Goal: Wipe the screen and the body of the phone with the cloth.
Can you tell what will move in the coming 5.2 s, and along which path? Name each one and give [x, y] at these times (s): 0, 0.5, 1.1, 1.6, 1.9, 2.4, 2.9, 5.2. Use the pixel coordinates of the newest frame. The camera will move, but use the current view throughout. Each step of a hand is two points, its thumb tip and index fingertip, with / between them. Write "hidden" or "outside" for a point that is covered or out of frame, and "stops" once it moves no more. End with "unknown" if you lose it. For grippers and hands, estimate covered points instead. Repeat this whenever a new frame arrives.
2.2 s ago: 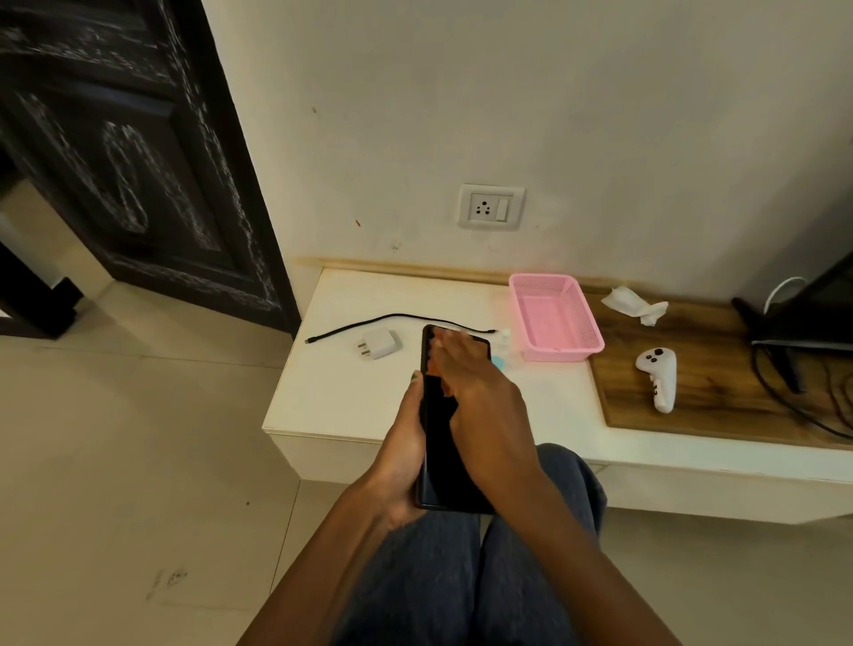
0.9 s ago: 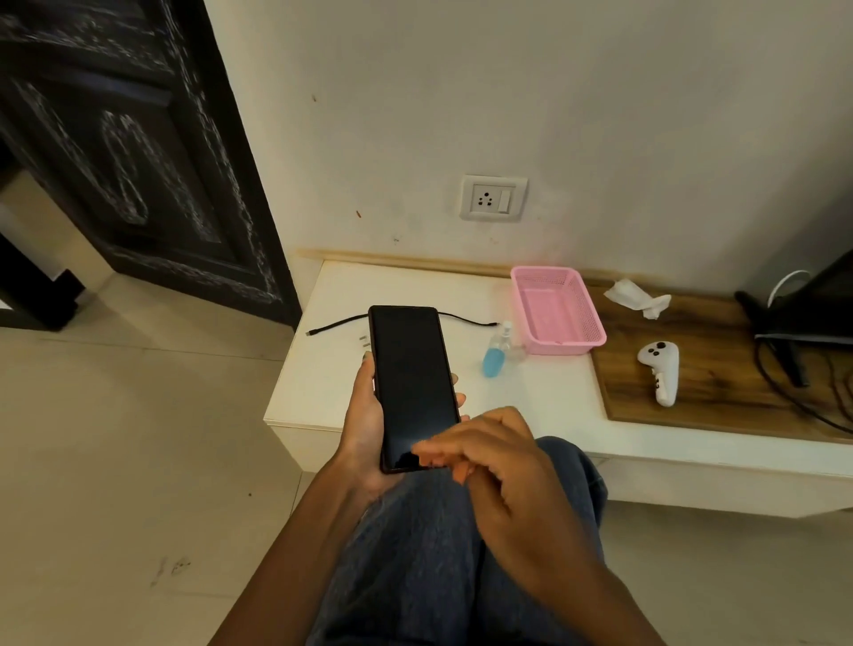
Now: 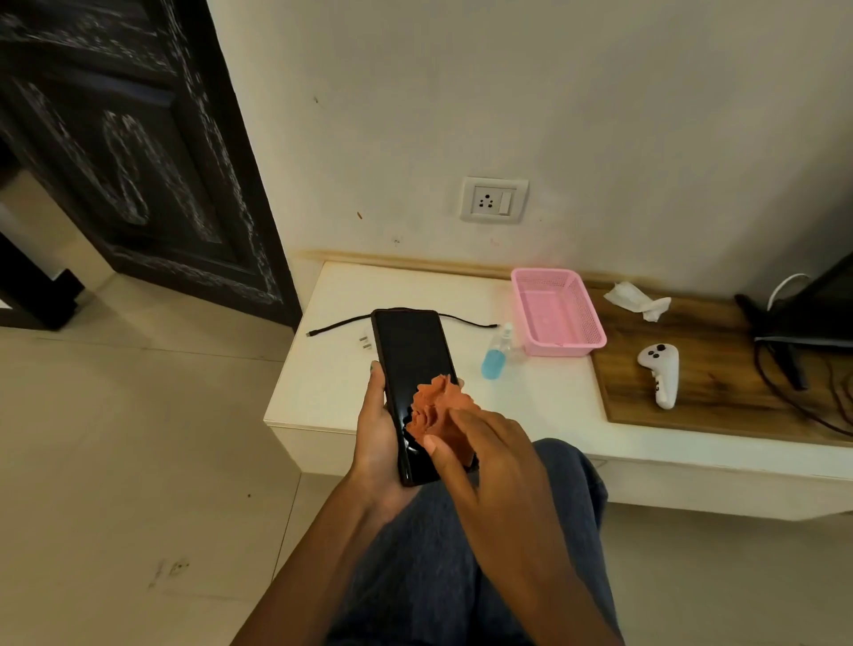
black smartphone: [421, 392] [441, 395] [447, 399] [454, 408] [458, 420] [469, 419] [464, 429] [440, 397]
orange cloth: [441, 414] [459, 401] [458, 379] [453, 380] [475, 380] [469, 354] [432, 355] [422, 335]
left hand: [379, 362]/[450, 376] [404, 363]/[472, 375] [412, 364]/[478, 378] [419, 369]/[482, 385] [422, 381]/[484, 398] [437, 376]/[497, 394] [442, 389]/[490, 396] [429, 353]/[473, 351]
right hand: [424, 437]/[435, 405] [459, 399]/[459, 382] [469, 397]/[464, 377] [478, 433]/[455, 378] [486, 430]/[480, 382] [479, 405]/[462, 354] [462, 400]/[426, 356] [435, 359]/[421, 323]

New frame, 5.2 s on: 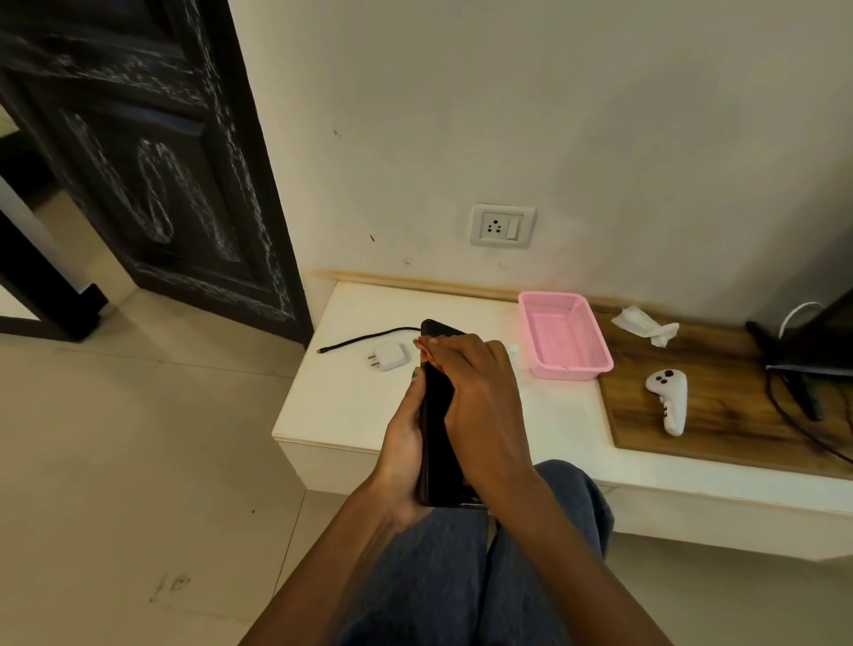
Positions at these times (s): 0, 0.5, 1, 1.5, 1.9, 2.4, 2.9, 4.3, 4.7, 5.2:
black smartphone: [443, 414] [424, 423] [380, 394] [394, 402] [393, 399] [405, 404] [422, 422] [431, 445] [420, 428] [420, 418]
orange cloth: [426, 353] [407, 360] [374, 452] [403, 472] [450, 464] [456, 450] [459, 395] [422, 368] [403, 454] [419, 470]
left hand: [433, 371]/[476, 370] [419, 377]/[459, 378] [348, 361]/[414, 376] [353, 369]/[420, 380] [350, 369]/[421, 375] [361, 375]/[432, 387] [385, 385]/[450, 408] [411, 398]/[461, 417] [380, 391]/[441, 423] [380, 383]/[447, 409]
right hand: [438, 377]/[426, 342] [421, 382]/[403, 346] [400, 488]/[366, 443] [427, 513]/[393, 465] [481, 493]/[443, 452] [480, 484]/[455, 443] [463, 427]/[457, 389] [429, 395]/[407, 364] [408, 485]/[389, 461] [432, 499]/[419, 469]

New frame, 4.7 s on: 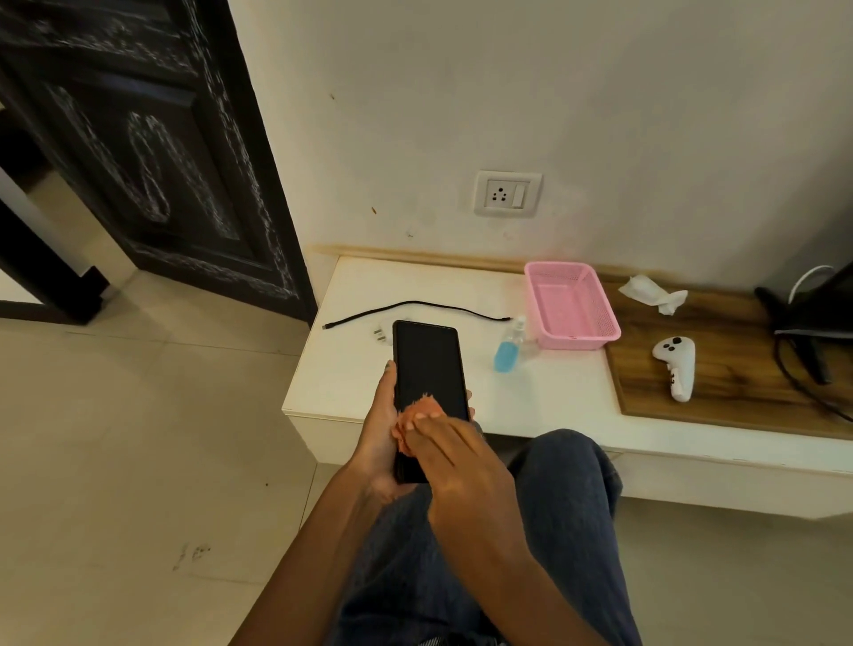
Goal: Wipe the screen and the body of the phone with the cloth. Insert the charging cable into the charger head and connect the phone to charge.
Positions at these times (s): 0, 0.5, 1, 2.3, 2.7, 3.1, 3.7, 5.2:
black smartphone: [432, 397] [432, 388] [452, 402] [426, 386] [421, 375] [414, 377] [410, 373] [440, 361]
orange cloth: [417, 422] [433, 437] [448, 327] [414, 455] [463, 442] [479, 435] [507, 398] [514, 391]
left hand: [391, 362]/[453, 391] [391, 354]/[459, 378] [421, 363]/[474, 382] [383, 354]/[449, 371] [383, 345]/[448, 355] [377, 349]/[441, 361] [374, 346]/[430, 350] [421, 337]/[442, 353]
right hand: [424, 451]/[403, 429] [447, 465]/[433, 436] [458, 346]/[441, 326] [430, 493]/[409, 460] [482, 465]/[463, 439] [503, 434]/[474, 423] [510, 389]/[509, 383] [455, 356]/[454, 355]

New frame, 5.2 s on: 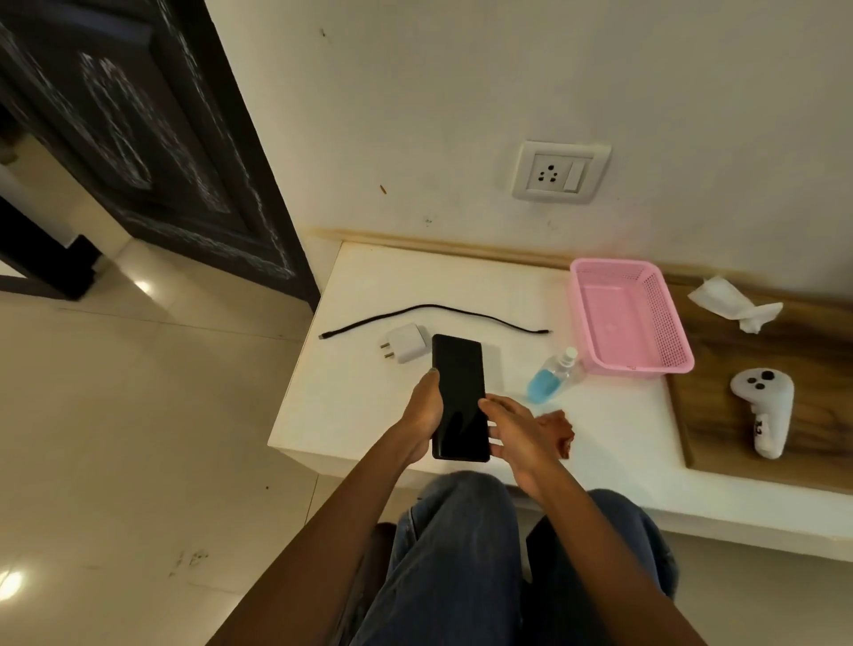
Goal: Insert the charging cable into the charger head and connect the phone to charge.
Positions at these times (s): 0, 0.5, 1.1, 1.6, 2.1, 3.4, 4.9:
white charger head: [407, 344] [407, 344] [407, 344] [406, 343] [334, 377] [345, 405] outside
black charging cable: [432, 305] [432, 305] [432, 305] [432, 305] [432, 305] [544, 415] [552, 396]
left hand: [437, 370]/[464, 389] [445, 367]/[433, 379] [444, 374]/[424, 360] [419, 349]/[391, 328] [352, 375]/[315, 371] [387, 419]/[333, 368] outside/[478, 519]
right hand: [480, 399]/[479, 394] [475, 401]/[477, 396] [479, 411]/[491, 400] [476, 438]/[470, 429] [376, 330]/[370, 325] [502, 303]/[469, 238] [628, 625]/[594, 599]

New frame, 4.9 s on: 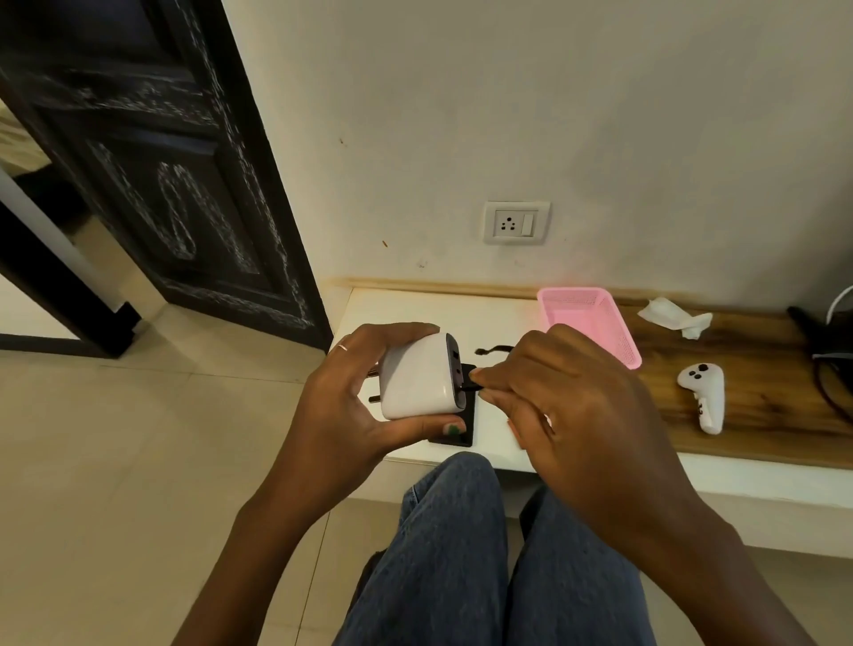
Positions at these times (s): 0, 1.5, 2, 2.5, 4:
white charger head: [420, 377] [450, 327] [502, 251] hidden hidden
black charging cable: [500, 349] [555, 475] [503, 404] hidden hidden
left hand: [459, 420]/[428, 332] [466, 371]/[410, 255] unknown
right hand: [511, 403]/[492, 388] [478, 347]/[480, 294] [492, 271]/[506, 239] unknown

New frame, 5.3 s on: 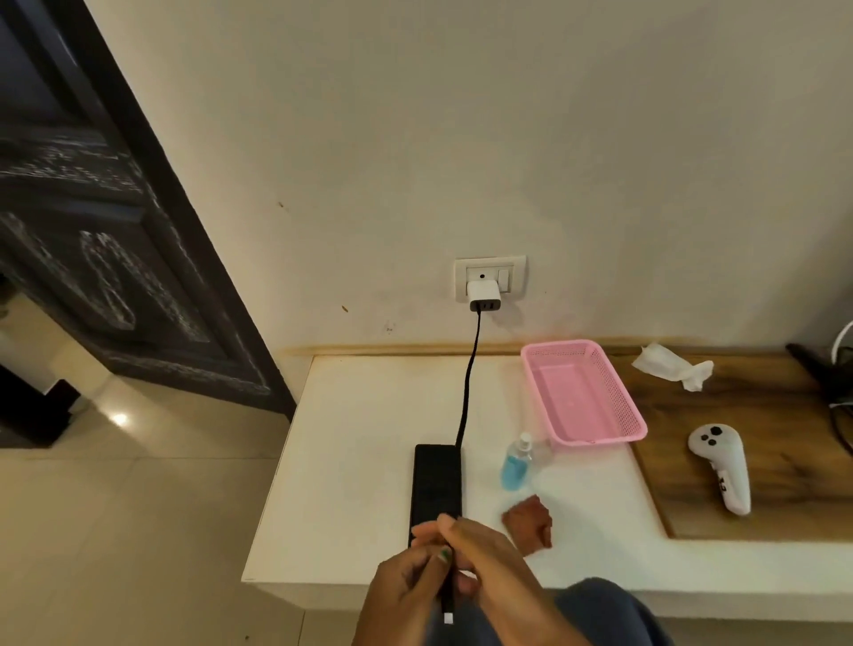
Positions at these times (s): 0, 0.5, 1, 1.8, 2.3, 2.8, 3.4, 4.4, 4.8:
black smartphone: [436, 494] [436, 494] [438, 496] [406, 511] [407, 516] [405, 518] [359, 482] [362, 448] [351, 437]
black charging cable: [462, 424] [487, 453] [513, 432] [520, 430] [503, 429] [503, 430] [512, 421] [494, 415] [490, 426]
left hand: [441, 547]/[471, 567] [480, 531]/[474, 544] [471, 515]/[402, 480] [412, 474]/[428, 495] [416, 478]/[441, 494] [427, 474]/[448, 483] [392, 454]/[358, 498] [401, 432]/[349, 447] [386, 419]/[348, 425]
right hand: [435, 522]/[409, 544] [514, 528]/[491, 548] [531, 554]/[519, 566] [476, 529]/[475, 519] [456, 510]/[457, 498] [462, 507]/[465, 495] [461, 504]/[479, 479] [427, 483]/[444, 467] [480, 310]/[493, 326]

